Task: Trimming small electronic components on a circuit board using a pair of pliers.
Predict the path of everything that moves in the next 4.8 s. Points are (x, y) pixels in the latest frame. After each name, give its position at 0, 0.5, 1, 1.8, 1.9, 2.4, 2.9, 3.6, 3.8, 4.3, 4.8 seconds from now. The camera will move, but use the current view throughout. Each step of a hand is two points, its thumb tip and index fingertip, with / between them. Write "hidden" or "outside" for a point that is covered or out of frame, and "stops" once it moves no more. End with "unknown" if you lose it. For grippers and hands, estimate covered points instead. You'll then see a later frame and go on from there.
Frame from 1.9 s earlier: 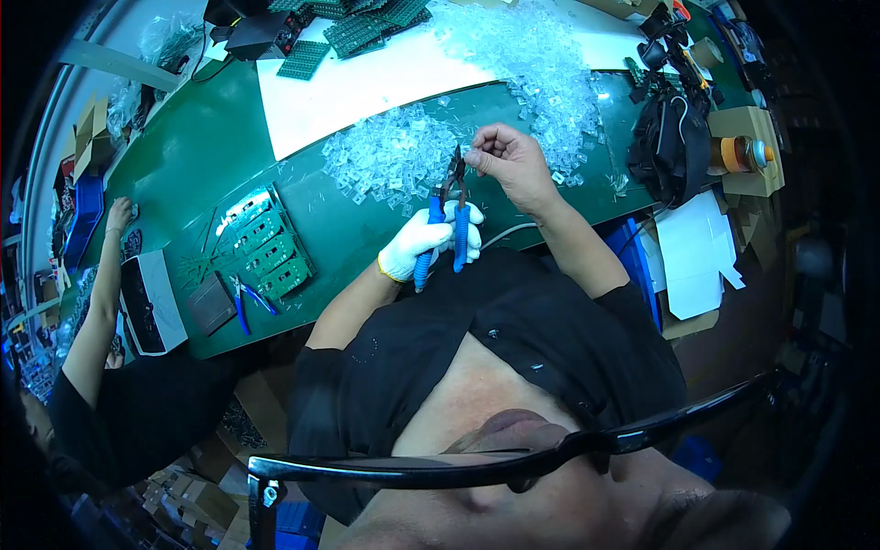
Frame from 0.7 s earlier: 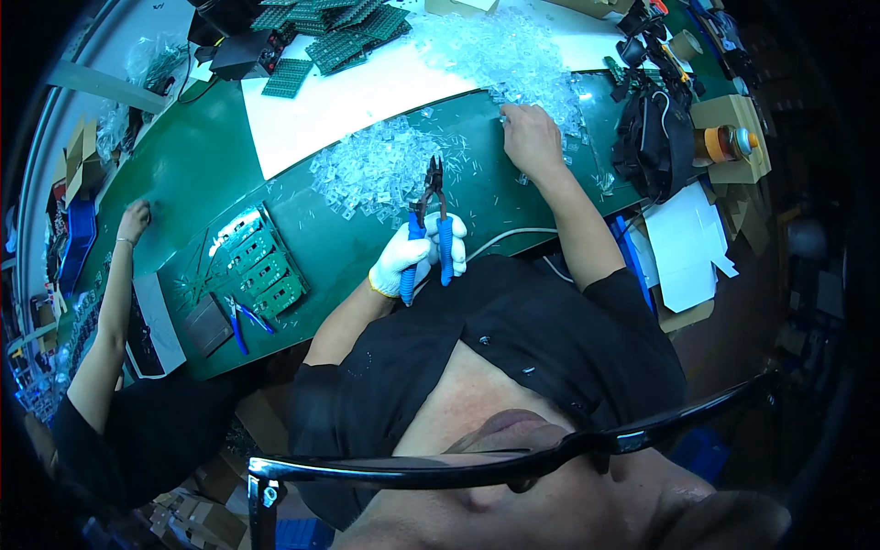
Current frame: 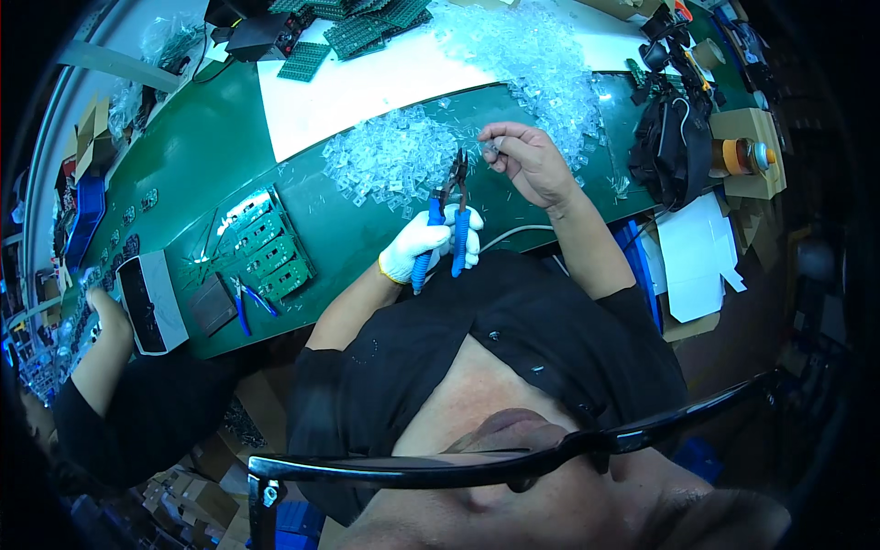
blue-handled cutting pliers: (451, 209) (452, 212) (441, 209) (438, 204) (437, 204) (440, 205) (448, 209) (444, 209) (434, 200) (439, 205) (444, 207)
small clear plastic piece: (488, 146) (469, 154) (467, 152) hidden hidden hidden hidden hidden hidden hidden hidden
small clear plastic piece: hidden hidden hidden hidden hidden (504, 113) (477, 143) (466, 152) (463, 147) hidden hidden
left hand: (441, 232)/(477, 221) (445, 236)/(477, 222) (448, 233)/(466, 223) (427, 236)/(469, 218) (428, 236)/(469, 219) (431, 234)/(471, 217) (442, 234)/(476, 221) (456, 232)/(467, 225) (429, 229)/(462, 212) (431, 235)/(469, 217) (437, 233)/(471, 218)
right hand: (493, 140)/(480, 136) (474, 148)/(472, 142) (472, 147)/(472, 141) (518, 131)/(510, 117) (513, 134)/(504, 120) (507, 119)/(502, 106) (482, 138)/(475, 137) (467, 150)/(469, 148) (465, 148)/(463, 142) (514, 114)/(511, 97) (506, 120)/(499, 115)

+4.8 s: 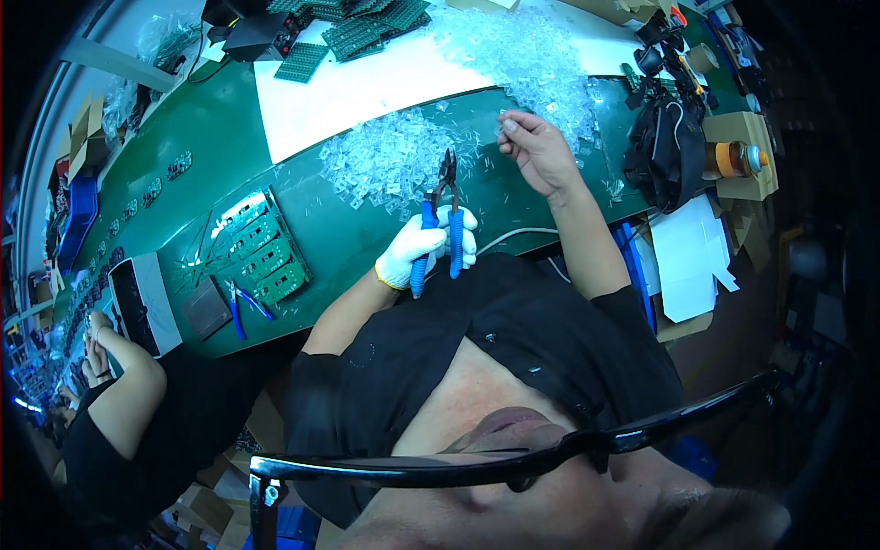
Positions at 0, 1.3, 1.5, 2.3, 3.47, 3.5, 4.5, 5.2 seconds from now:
small clear plastic piece: (502, 128) (465, 153) (469, 153) hidden hidden hidden hidden hidden
left hand: (437, 235)/(470, 220) (452, 240)/(476, 226) (463, 242)/(470, 231) (429, 239)/(465, 220) (442, 233)/(462, 220) (435, 233)/(461, 218) (437, 232)/(468, 217) (450, 230)/(461, 222)
right hand: (505, 123)/(497, 119) (465, 150)/(470, 148) (469, 149)/(475, 147) (510, 117)/(502, 104) (468, 152)/(470, 109) (467, 150)/(469, 109) (473, 151)/(475, 137) (460, 165)/(460, 149)

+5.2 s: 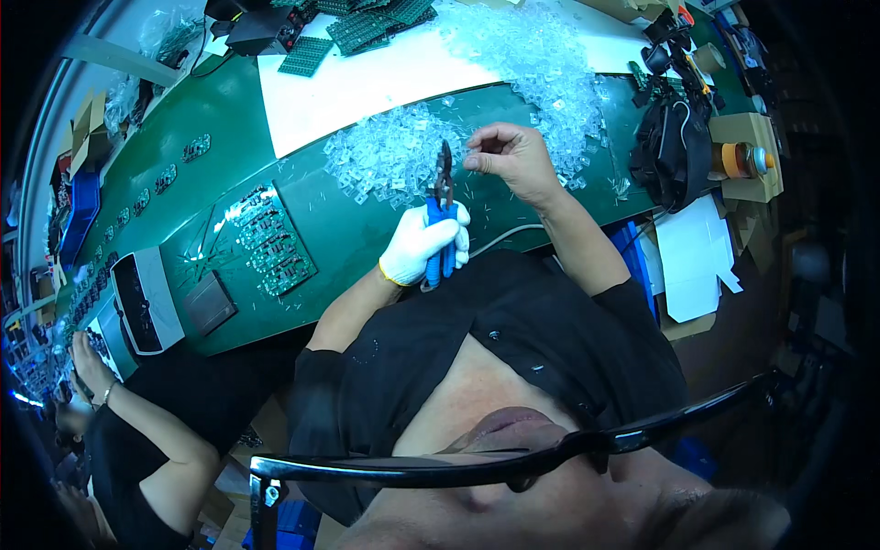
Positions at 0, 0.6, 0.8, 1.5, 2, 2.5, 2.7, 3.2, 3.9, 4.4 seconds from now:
blue-handled cutting pliers: (441, 203) (448, 208) (450, 209) (440, 204) (442, 207) (448, 207) (457, 210) (463, 206) (455, 210) (442, 203)
small clear plastic piece: hidden hidden hidden hidden hidden hidden hidden (495, 141) (469, 150) (472, 144)
left hand: (455, 226)/(466, 218) (459, 233)/(469, 219) (458, 231)/(470, 218) (453, 229)/(464, 217) (448, 235)/(466, 219) (455, 231)/(471, 216) (467, 229)/(480, 219) (470, 226)/(485, 214) (464, 234)/(480, 218) (449, 225)/(465, 212)
right hand: (465, 161)/(466, 145) (468, 154)/(465, 141) (469, 155)/(466, 142) (469, 151)/(465, 137) (526, 123)/(516, 104) (501, 132)/(489, 123) (502, 134)/(492, 125) (500, 136)/(497, 128) (480, 153)/(478, 136) (472, 150)/(471, 136)

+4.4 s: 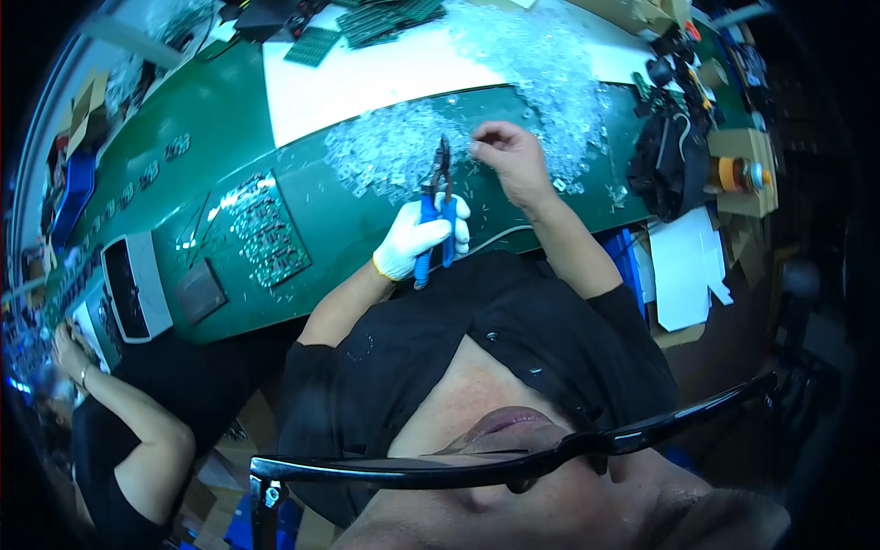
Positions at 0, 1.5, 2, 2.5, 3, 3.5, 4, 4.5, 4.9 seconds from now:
small clear plastic piece: hidden (484, 143) (484, 141) (470, 147) (467, 149) hidden hidden hidden hidden
small clear plastic piece: hidden hidden hidden hidden hidden hidden hidden (512, 133) (476, 144)
left hand: (445, 223)/(461, 211) (447, 229)/(467, 216) (448, 230)/(469, 215) (451, 231)/(472, 216) (450, 226)/(462, 218) (423, 225)/(459, 210) (430, 227)/(462, 213) (435, 227)/(465, 214) (447, 233)/(472, 220)
right hand: (471, 150)/(470, 136) (488, 146)/(483, 131) (485, 139)/(479, 138) (474, 142)/(471, 143) (470, 147)/(474, 146) (476, 144)/(471, 122) (521, 124)/(518, 113) (515, 127)/(515, 118) (485, 142)/(477, 128)

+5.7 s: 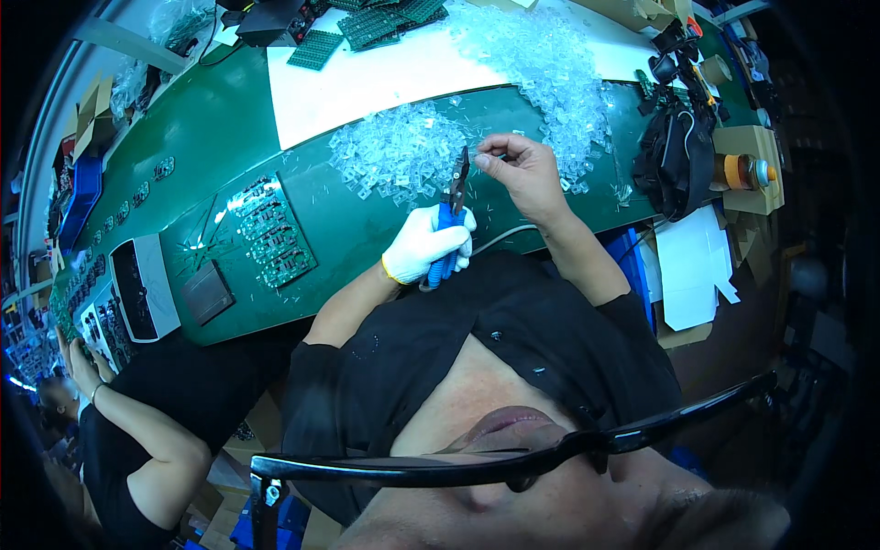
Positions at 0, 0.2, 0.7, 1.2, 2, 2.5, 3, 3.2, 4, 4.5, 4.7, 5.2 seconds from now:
small clear plastic piece: hidden hidden (517, 133) (489, 142) (475, 152) hidden hidden hidden hidden hidden hidden hidden
small clear plastic piece: hidden hidden hidden hidden hidden hidden hidden (530, 123) (477, 155) (463, 142) hidden hidden
left hand: (464, 231)/(469, 225) (444, 232)/(468, 216) (433, 231)/(469, 213) (448, 228)/(476, 214) (463, 231)/(474, 221) (437, 234)/(470, 218) (442, 237)/(474, 221) (442, 234)/(473, 219) (456, 234)/(480, 224) (446, 249)/(477, 231) stops
right hand: (477, 159)/(477, 149) (474, 153)/(473, 141) (519, 135)/(512, 119) (497, 137)/(490, 134) (480, 153)/(479, 148) (457, 164)/(445, 140) (543, 131)/(539, 118) (527, 120)/(524, 111) (479, 153)/(480, 150) (463, 144)/(460, 137) (454, 145)/(449, 128) (540, 119)/(536, 105)

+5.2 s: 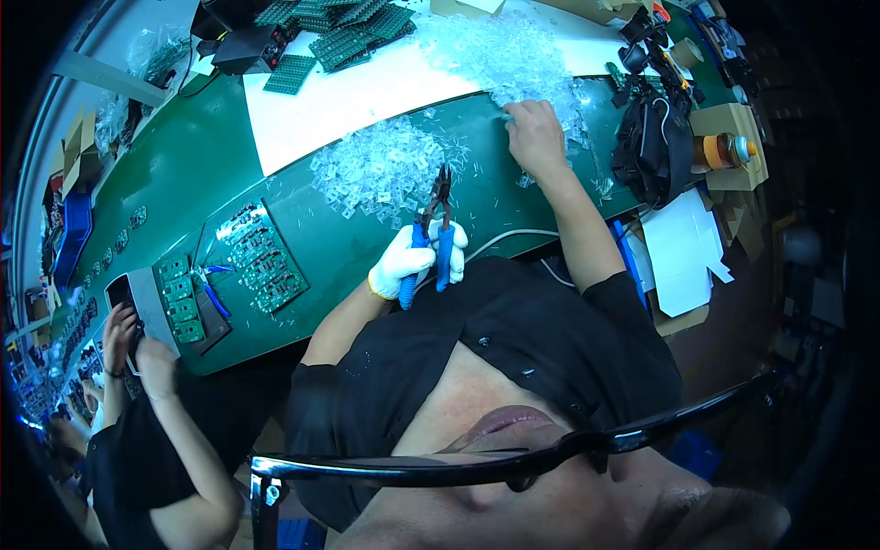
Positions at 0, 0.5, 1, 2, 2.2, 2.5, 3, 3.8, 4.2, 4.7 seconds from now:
blue-handled cutting pliers: (433, 225) (435, 225) (435, 222) (423, 215) (426, 217) (427, 218) (431, 219) (436, 218) (417, 213) (424, 215)
small clear plastic piece: hidden (485, 125) (472, 144) (457, 163) hidden hidden hidden hidden hidden hidden
left hand: (427, 258)/(461, 238) (429, 258)/(461, 238) (434, 248)/(463, 233) (436, 242)/(451, 229) (421, 249)/(453, 227) (421, 249)/(453, 228) (428, 247)/(456, 228) (438, 242)/(461, 226) (425, 232)/(445, 224) (418, 245)/(451, 225)
right hand: (513, 122)/(508, 109) (489, 131)/(487, 119) (475, 145)/(471, 113) (459, 166)/(452, 113) (434, 166)/(424, 130) (465, 133)/(457, 114) (483, 120)/(476, 109) (454, 165)/(449, 158) (452, 163)/(449, 157) (470, 137)/(461, 115)

